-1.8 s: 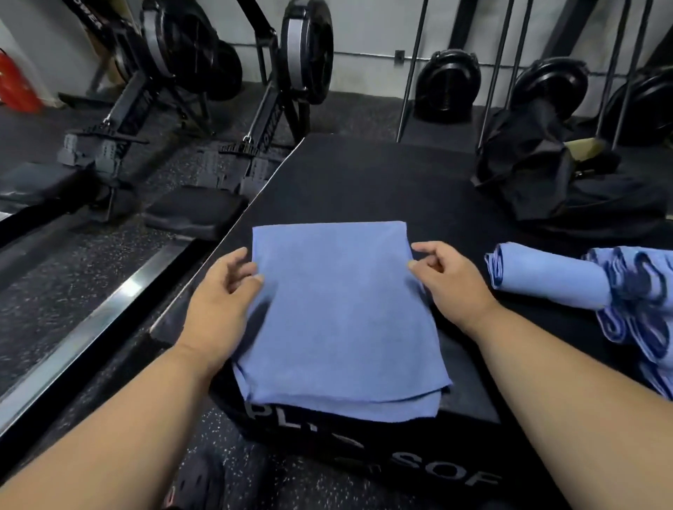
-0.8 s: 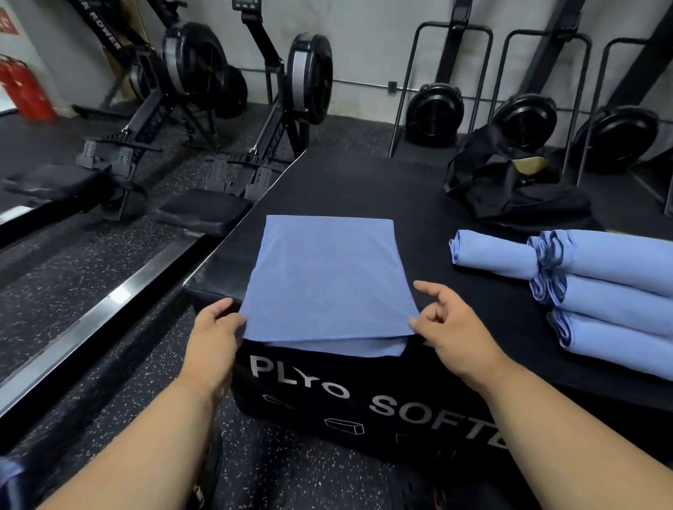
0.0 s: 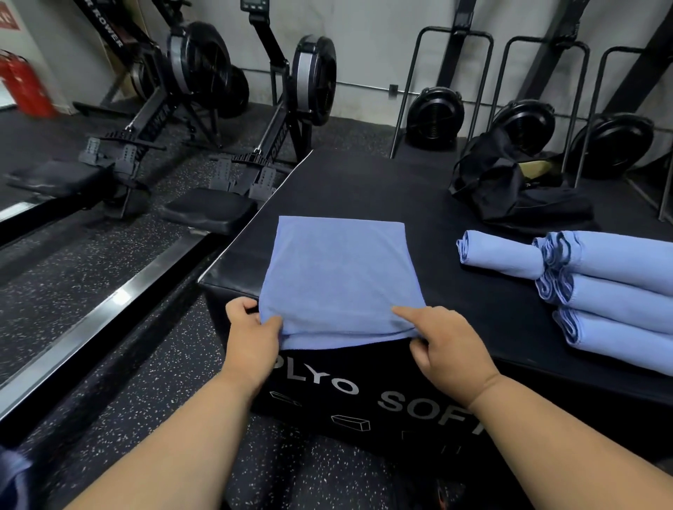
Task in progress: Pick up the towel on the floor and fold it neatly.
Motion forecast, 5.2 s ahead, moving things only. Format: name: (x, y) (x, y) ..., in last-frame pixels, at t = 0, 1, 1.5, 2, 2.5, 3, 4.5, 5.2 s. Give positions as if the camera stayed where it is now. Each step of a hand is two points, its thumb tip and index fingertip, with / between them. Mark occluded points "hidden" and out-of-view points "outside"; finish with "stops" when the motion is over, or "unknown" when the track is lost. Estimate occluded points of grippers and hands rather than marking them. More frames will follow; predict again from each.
blue towel with Yoga Fitness print: (342, 282) (399, 482) (379, 437) (362, 454) (349, 406) (347, 475) outside outside
left hand: (275, 322)/(263, 305) (217, 334)/(211, 283) (197, 378)/(198, 311) (167, 357)/(193, 302) (169, 314)/(181, 322) (169, 325)/(174, 328) (373, 453)/(377, 405) outside/(386, 409)
right hand: (418, 337)/(394, 308) (604, 294)/(591, 300) (584, 319)/(575, 326) (567, 309)/(561, 316) (551, 274)/(543, 272) (543, 337)/(548, 334) (395, 452)/(398, 444) (385, 486)/(423, 488)

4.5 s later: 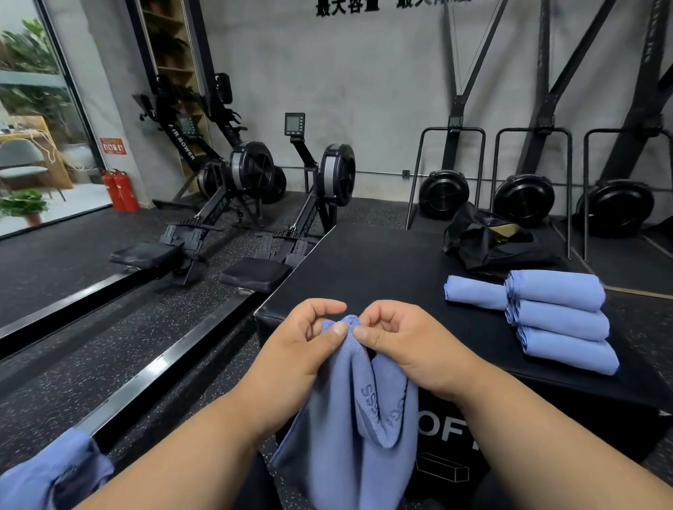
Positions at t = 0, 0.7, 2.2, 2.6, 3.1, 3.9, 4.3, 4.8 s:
blue towel with Yoga Fitness print: (354, 415) (366, 426) (309, 406) (338, 410) (352, 438) (346, 419) (345, 427) (344, 432)
left hand: (343, 326)/(346, 313) (343, 351)/(349, 312) (234, 309)/(247, 280) (322, 348)/(317, 334) (350, 364)/(344, 369) (343, 350)/(333, 362) (350, 357)/(320, 372) (348, 353)/(313, 369)
right hand: (353, 330)/(358, 336) (350, 344)/(365, 346) (395, 412)/(363, 385) (374, 366)/(365, 344) (362, 370)/(356, 346) (373, 338)/(369, 352) (362, 346)/(359, 363) (357, 381)/(350, 359)

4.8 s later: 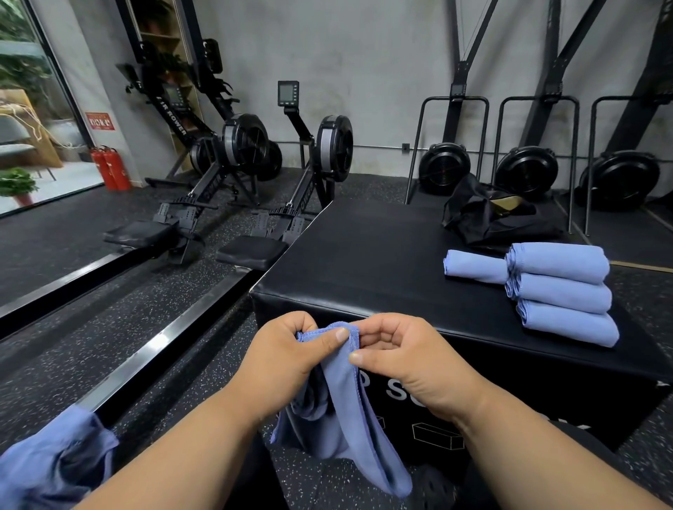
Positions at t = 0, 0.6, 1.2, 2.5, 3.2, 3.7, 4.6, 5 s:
blue towel with Yoga Fitness print: (339, 408) (349, 408) (324, 347) (329, 381) (325, 395) (366, 405) (363, 403) (355, 388)
left hand: (343, 328)/(306, 345) (338, 336)/(327, 314) (245, 312)/(239, 294) (331, 332)/(321, 309) (305, 333)/(306, 318) (311, 364)/(324, 351) (307, 367)/(312, 363) (297, 363)/(302, 358)
right hand: (352, 357)/(345, 334) (365, 337)/(357, 338) (416, 301)/(413, 304) (373, 324)/(335, 322) (376, 344)/(381, 347) (376, 344)/(383, 346) (377, 339)/(375, 337) (368, 332)/(376, 330)

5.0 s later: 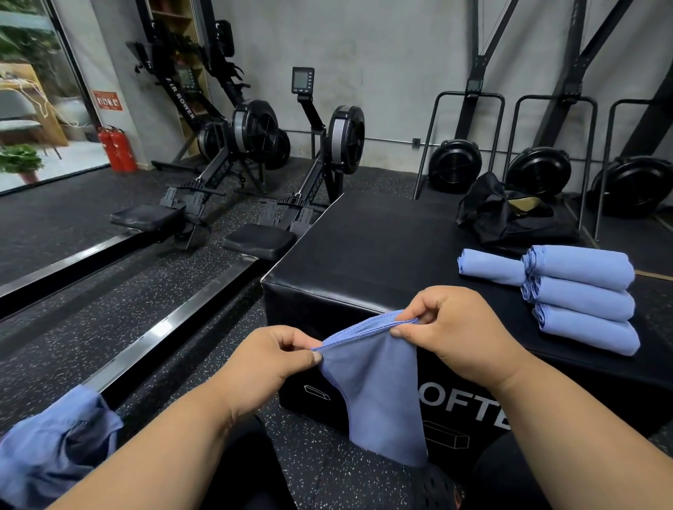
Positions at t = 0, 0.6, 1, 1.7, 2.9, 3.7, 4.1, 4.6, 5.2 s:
blue towel with Yoga Fitness print: (379, 387) (352, 399) (363, 406) (361, 327) (378, 275) (377, 282) (377, 278) (372, 282) (365, 294)
left hand: (317, 358)/(323, 353) (318, 341)/(312, 319) (327, 353)/(324, 332) (346, 247)/(347, 244) (359, 297)/(358, 295) (359, 286)/(354, 269) (367, 305)/(368, 284) (356, 296)/(362, 279) (349, 285)/(336, 276)
right hand: (393, 331)/(402, 329) (395, 343)/(390, 335) (394, 348)/(399, 353) (399, 245)/(402, 250) (407, 293)/(409, 298) (402, 293)/(406, 287) (402, 306)/(391, 289) (405, 310)/(391, 284) (397, 286)/(402, 276)

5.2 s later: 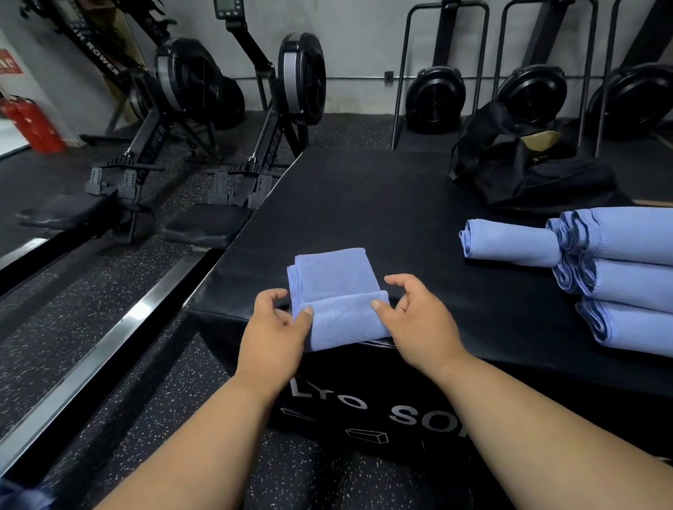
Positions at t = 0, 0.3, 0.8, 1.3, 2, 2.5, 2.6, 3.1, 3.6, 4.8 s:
blue towel with Yoga Fitness print: (339, 301) (339, 296) (342, 316) (337, 314) (476, 285) (507, 271) (508, 268) stops
blue towel: (19, 497) (19, 497) (19, 497) (19, 497) (19, 497) (19, 497) (19, 497) (19, 497) (19, 497) outside
left hand: (308, 307)/(287, 294) (327, 335)/(327, 310) (311, 325)/(304, 289) (312, 291)/(292, 275) (462, 255)/(434, 239) (491, 251)/(459, 237) (493, 249)/(463, 234) (427, 259)/(407, 255) (115, 399)/(103, 389) outside
right hand: (380, 298)/(386, 280) (381, 302)/(380, 286) (384, 327)/(380, 287) (370, 292)/(373, 272) (540, 280)/(541, 259) (529, 292)/(525, 277) (528, 293)/(528, 275) (477, 305)/(471, 288) (256, 374)/(250, 362) (4, 480)/outside

